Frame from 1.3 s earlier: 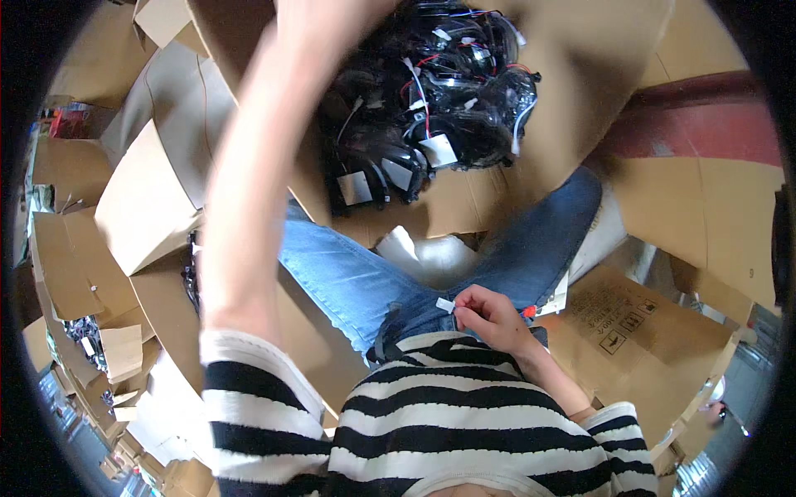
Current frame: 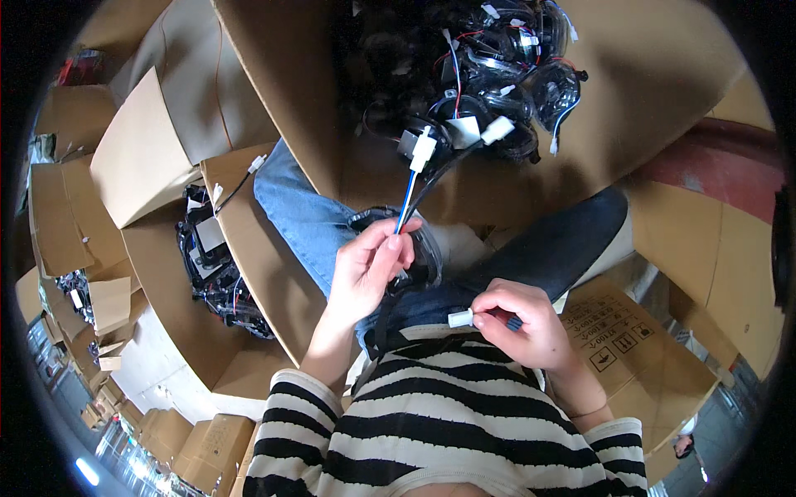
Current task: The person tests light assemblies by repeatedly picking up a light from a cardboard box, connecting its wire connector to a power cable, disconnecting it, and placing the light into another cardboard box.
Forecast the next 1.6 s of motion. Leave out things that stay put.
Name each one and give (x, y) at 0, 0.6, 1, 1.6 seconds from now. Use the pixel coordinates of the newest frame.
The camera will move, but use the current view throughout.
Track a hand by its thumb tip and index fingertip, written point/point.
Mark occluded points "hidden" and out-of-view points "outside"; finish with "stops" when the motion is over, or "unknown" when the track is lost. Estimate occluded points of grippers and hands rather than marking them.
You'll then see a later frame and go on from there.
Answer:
black light assembly with clear lens and wires: (408, 252) (345, 300) (327, 304) (337, 296)
power cable with white connector: (461, 319) (418, 345) (381, 359) (359, 351)
left hand: (397, 236)/(414, 225) (278, 313)/(292, 298) (273, 347)/(282, 324) (335, 358)/(337, 333)
right hand: (475, 320)/(479, 314) (435, 343)/(436, 337) (399, 355)/(398, 349) (377, 347)/(377, 342)

